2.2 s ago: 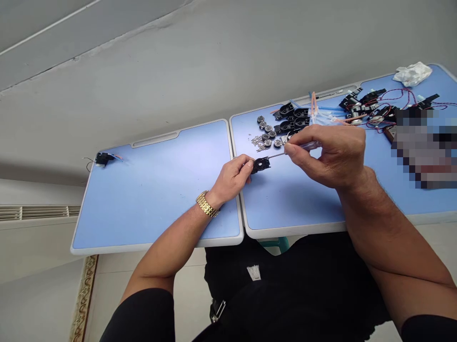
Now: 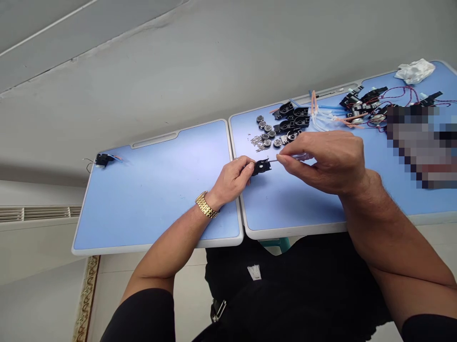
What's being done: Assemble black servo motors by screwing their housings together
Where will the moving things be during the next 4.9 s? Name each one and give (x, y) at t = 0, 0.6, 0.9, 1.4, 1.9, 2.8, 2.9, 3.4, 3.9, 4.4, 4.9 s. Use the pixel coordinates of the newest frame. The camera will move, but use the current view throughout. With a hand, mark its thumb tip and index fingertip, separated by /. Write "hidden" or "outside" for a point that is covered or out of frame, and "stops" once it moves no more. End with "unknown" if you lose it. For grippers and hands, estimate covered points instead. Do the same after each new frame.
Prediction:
black servo motor housing: (261, 166) (261, 166) (261, 166) (262, 167) (262, 167) (261, 167) (261, 167) (261, 167) (256, 171) (256, 179) (257, 174)
slim silver screwdriver: (289, 158) (288, 156) (290, 150) (291, 155) (293, 152) (292, 146) (292, 146) (291, 146) (284, 154) (273, 166) (266, 165)
left hand: (255, 163)/(256, 172) (255, 162)/(255, 172) (254, 163)/(255, 173) (255, 163)/(256, 173) (255, 164)/(256, 174) (254, 163)/(255, 173) (254, 162)/(255, 173) (255, 163)/(264, 160) (265, 179)/(264, 165) (269, 189)/(267, 177) (268, 186)/(266, 170)
right hand: (278, 156)/(280, 162) (277, 158)/(279, 155) (289, 153)/(287, 154) (277, 158)/(288, 160) (275, 157)/(295, 156) (287, 145)/(290, 144) (288, 145)/(289, 145) (285, 145)/(291, 144) (281, 155)/(281, 159) (266, 172)/(299, 177) (247, 164)/(271, 163)

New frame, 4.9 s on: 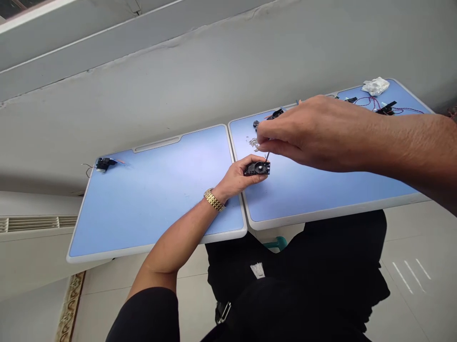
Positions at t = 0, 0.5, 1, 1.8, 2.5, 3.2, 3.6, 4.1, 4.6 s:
slim silver screwdriver: (268, 153) (267, 148) (272, 150) (270, 159) (275, 154) (273, 158) (274, 155) (279, 150) (277, 150)
right hand: (254, 151)/(272, 153) (263, 146)/(275, 145) (265, 148)/(279, 149) (281, 161)/(279, 167) (277, 151)/(280, 154) (273, 154)/(283, 151) (279, 153)/(282, 154) (278, 151)/(283, 147) (271, 149)/(280, 148)

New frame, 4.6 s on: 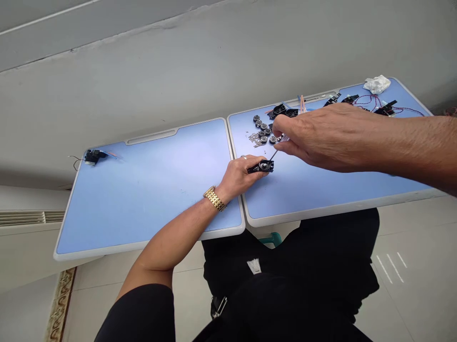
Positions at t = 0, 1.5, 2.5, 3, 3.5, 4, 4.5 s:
right hand: (274, 145)/(282, 144) (269, 149)/(292, 144) (275, 148)/(288, 144) (277, 148)/(283, 149) (278, 147)/(283, 146) (274, 152)/(283, 146) (267, 163)/(289, 149)

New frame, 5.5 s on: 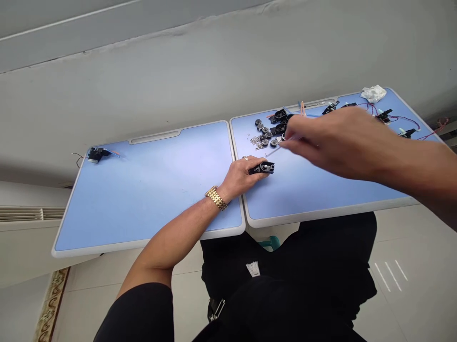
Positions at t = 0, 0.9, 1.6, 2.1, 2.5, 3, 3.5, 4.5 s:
black servo motor housing: (262, 168) (261, 169) (257, 166) stops
slim silver screwdriver: (282, 145) (297, 121) (296, 125) (295, 137) (290, 140) (291, 139) (300, 133) (296, 144)
left hand: (266, 173)/(270, 164) (267, 173)/(270, 159) (266, 169)/(264, 163) (263, 168)/(261, 161) stops
right hand: (284, 146)/(297, 142) (296, 120)/(304, 120) (297, 126)/(303, 123) (296, 138)/(297, 136) (292, 143)/(292, 141) (292, 141)/(293, 140) (297, 129)/(306, 131) (291, 142)/(299, 144)

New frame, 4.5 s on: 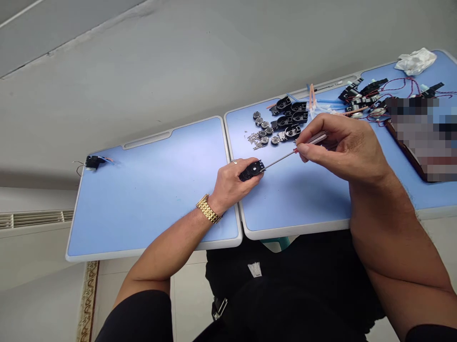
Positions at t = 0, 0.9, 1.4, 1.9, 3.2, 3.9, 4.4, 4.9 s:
slim silver screwdriver: (297, 150) (294, 152) (295, 153) (295, 154) (288, 169) (291, 181) (300, 150) (289, 144)
left hand: (260, 173)/(260, 163) (262, 173)/(260, 163) (264, 174)/(261, 166) (264, 174)/(261, 168) (263, 176)/(261, 167) (263, 176)/(263, 164) (266, 182)/(267, 170) (266, 181)/(268, 166)
right hand: (291, 148)/(302, 150) (292, 153)/(300, 153) (291, 155)/(300, 154) (294, 156)/(300, 155) (295, 170)/(294, 179) (298, 184)/(287, 192) (302, 147)/(306, 151) (288, 142)/(293, 144)

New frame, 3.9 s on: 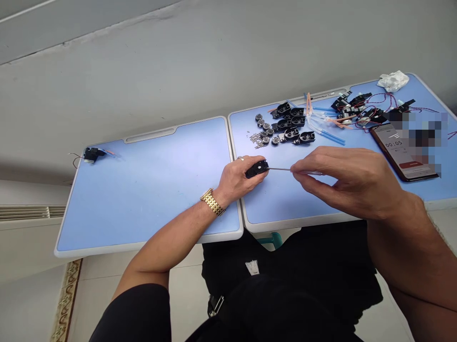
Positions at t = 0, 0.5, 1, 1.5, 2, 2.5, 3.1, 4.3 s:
slim silver screwdriver: (294, 171) (302, 145) (292, 141) (301, 140) (302, 139) (299, 138) (300, 138) (291, 170)
right hand: (300, 174)/(291, 181) (304, 143)/(307, 146) (290, 139)/(295, 141) (302, 131)/(305, 140) (303, 132)/(305, 141) (296, 140)/(299, 132) (298, 136)/(302, 137) (292, 174)/(299, 185)

